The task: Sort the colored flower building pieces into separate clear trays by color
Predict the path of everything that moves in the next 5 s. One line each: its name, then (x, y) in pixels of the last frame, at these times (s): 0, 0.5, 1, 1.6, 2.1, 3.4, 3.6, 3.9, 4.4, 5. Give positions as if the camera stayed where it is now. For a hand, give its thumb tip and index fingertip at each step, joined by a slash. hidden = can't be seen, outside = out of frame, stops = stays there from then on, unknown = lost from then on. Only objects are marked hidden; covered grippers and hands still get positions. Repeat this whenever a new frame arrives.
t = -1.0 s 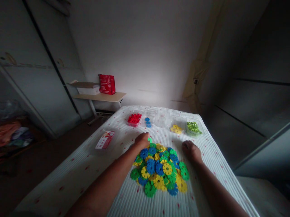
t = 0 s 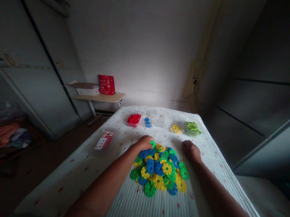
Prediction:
green flower piece: (153, 143) (151, 142) (160, 114) (160, 121) (160, 121) (160, 121) (160, 121) (160, 121) hidden hidden
green flower piece: (151, 146) (151, 146) (163, 118) (163, 124) (163, 124) (163, 124) (163, 124) (163, 124) hidden hidden
green flower piece: hidden hidden hidden hidden (172, 153) (173, 155) (174, 155) (174, 149) (162, 122) (162, 122)
left hand: (150, 148)/(153, 146) (150, 144)/(151, 141) (161, 119)/(159, 115) (139, 141)/(142, 141) (133, 143)/(135, 142) stops
right hand: (184, 146)/(182, 146) (184, 146)/(182, 146) (184, 146)/(182, 147) (184, 145)/(182, 146) (181, 146)/(177, 145) (177, 158)/(174, 153) (179, 160)/(175, 154) (177, 149)/(176, 148) (166, 127)/(165, 124) (161, 149)/(160, 144)

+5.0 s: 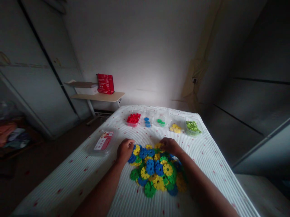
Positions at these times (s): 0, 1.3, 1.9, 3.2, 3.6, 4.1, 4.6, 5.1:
yellow flower piece: (159, 146) (171, 145) (177, 140) (174, 125) stops
green flower piece: hidden hidden (175, 144) (175, 144) (175, 143) (181, 144) (175, 148) (171, 149)
right hand: (161, 149)/(160, 144) (173, 144)/(172, 143) (177, 141)/(174, 139) (178, 127)/(177, 123) (176, 144)/(173, 140) (180, 146)/(178, 146) (175, 152)/(172, 148) (172, 153)/(168, 147)

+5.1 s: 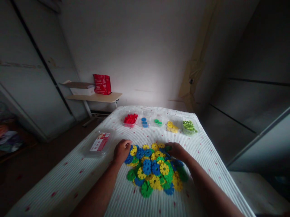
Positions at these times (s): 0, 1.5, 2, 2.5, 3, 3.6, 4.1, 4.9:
green flower piece: (168, 148) (171, 140) (158, 122) (158, 122) (158, 122) (158, 122) (158, 122) hidden
left hand: (129, 144)/(131, 143) (129, 144)/(132, 143) (128, 144)/(131, 143) (147, 165)/(151, 157) (150, 172)/(151, 157) (153, 173)/(155, 160) (149, 172)/(155, 165) (138, 154)/(139, 146)
right hand: (169, 153)/(164, 147) (171, 142)/(170, 140) (164, 126)/(164, 124) (165, 185)/(158, 166) (169, 164)/(168, 152) (163, 166)/(161, 154) (163, 170)/(158, 156) (185, 146)/(183, 148)

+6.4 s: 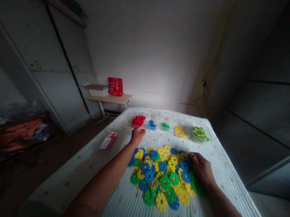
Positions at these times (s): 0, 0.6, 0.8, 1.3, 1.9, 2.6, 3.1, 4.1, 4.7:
yellow flower piece: hidden hidden (196, 169) (198, 168) (189, 147) (181, 128) (179, 131) hidden hidden
left hand: (145, 132)/(146, 131) (143, 160)/(148, 155) (144, 158)/(148, 154) (143, 157)/(147, 152) (143, 156)/(147, 152) (142, 157)/(147, 152) (142, 156)/(147, 152) (147, 160)/(154, 154) (152, 155)/(156, 151)
right hand: (191, 155)/(190, 158) (195, 157)/(192, 155) (199, 160)/(196, 158) (201, 168)/(201, 166) unknown

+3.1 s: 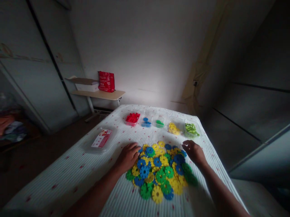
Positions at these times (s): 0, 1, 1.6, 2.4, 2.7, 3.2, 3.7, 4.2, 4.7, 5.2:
green flower piece: (150, 152) (150, 152) (148, 149) (141, 149) (140, 149) (141, 145) (142, 144) (142, 144) (143, 144) (155, 134)
green flower piece: hidden hidden hidden (150, 149) (149, 149) (151, 149) (155, 146) (153, 150) (150, 142) (154, 134)
left hand: (138, 153)/(142, 149) (143, 156)/(149, 150) (147, 151)/(151, 147) (138, 148)/(140, 147) (138, 147)/(138, 147) (138, 145)/(138, 145) (138, 145)/(138, 144) (138, 145)/(138, 144) (138, 145)/(139, 143) (137, 143)/(138, 140)
right hand: (184, 145)/(183, 145) (178, 150)/(177, 152) (179, 148)/(177, 152) (168, 144)/(165, 142) (150, 150)/(152, 147) (153, 151)/(152, 147) (157, 150)/(153, 148) (156, 156)/(153, 152) (151, 145)/(148, 140) (155, 137)/(155, 137)

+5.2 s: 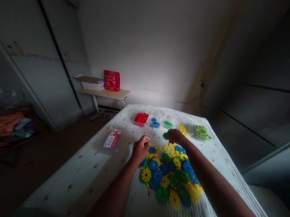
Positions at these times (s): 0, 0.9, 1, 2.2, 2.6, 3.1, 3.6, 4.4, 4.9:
green flower piece: (166, 136) (170, 120) stops
green flower piece: (167, 136) (168, 124) (168, 124) hidden hidden hidden hidden hidden hidden
blue flower piece: (152, 150) (152, 150) (152, 150) (153, 150) (153, 151) (152, 140) (156, 125) (156, 125) hidden
blue flower piece: hidden hidden hidden hidden hidden (139, 161) (139, 161) (145, 153) (169, 156)
left hand: (149, 144)/(150, 141) (143, 150)/(144, 146) (142, 152)/(144, 147) (151, 152)/(155, 147) (152, 156)/(155, 148) (151, 138)/(151, 141) (151, 127)/(152, 125) (144, 155)/(147, 150) (166, 157)/(170, 154)
right hand: (167, 138)/(167, 139) (201, 150)/(199, 151) (201, 150)/(199, 152) (200, 151)/(198, 151) (200, 151)/(198, 151) (200, 151)/(198, 151) (199, 151)/(197, 151) (191, 155)/(189, 151) (193, 159)/(192, 156)

